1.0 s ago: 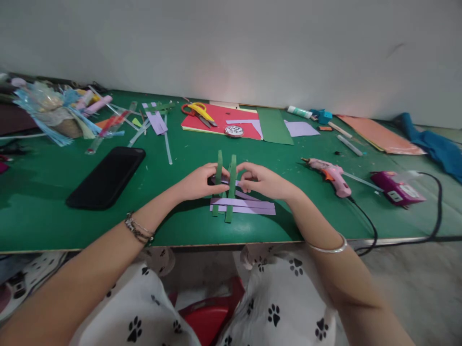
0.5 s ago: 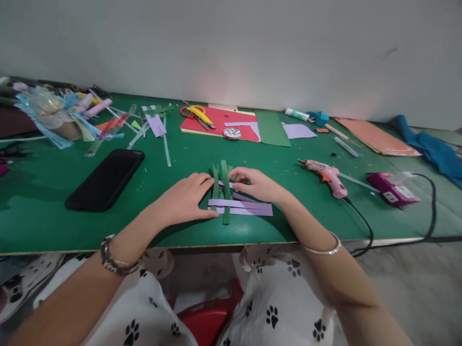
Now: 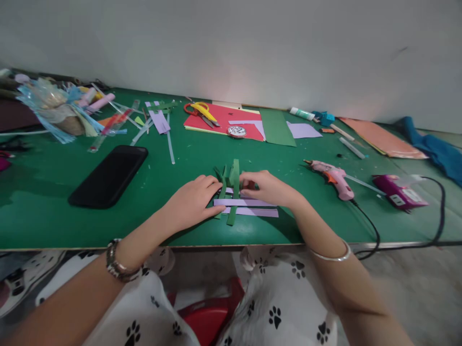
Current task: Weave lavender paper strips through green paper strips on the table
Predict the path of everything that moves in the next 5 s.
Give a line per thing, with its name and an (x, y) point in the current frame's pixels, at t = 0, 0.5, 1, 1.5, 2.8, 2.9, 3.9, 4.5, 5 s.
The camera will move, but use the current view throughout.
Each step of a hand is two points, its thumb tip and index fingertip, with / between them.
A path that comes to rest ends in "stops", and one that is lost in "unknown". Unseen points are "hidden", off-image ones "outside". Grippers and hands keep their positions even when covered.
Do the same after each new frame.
left hand: (224, 207)/(222, 190) (222, 207)/(217, 198) (232, 223)/(230, 192) (231, 221)/(230, 191) (222, 211)/(227, 192) (222, 212)/(226, 191) (222, 214)/(224, 187) (222, 215)/(225, 188) (222, 214)/(227, 191)
right hand: (241, 192)/(241, 193) (239, 195)/(238, 195) (238, 204)/(236, 194) (238, 217)/(232, 196) (244, 197)/(244, 201) (244, 196)/(245, 200) (239, 195)/(248, 203) (240, 200)/(247, 208) (242, 201)/(248, 207)

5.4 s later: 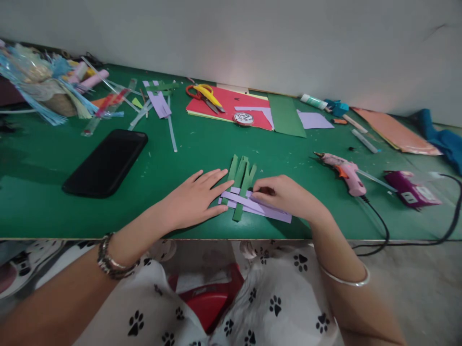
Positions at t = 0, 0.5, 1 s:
right hand: (251, 195)/(256, 202) (242, 208)/(245, 196) (251, 210)/(242, 191)

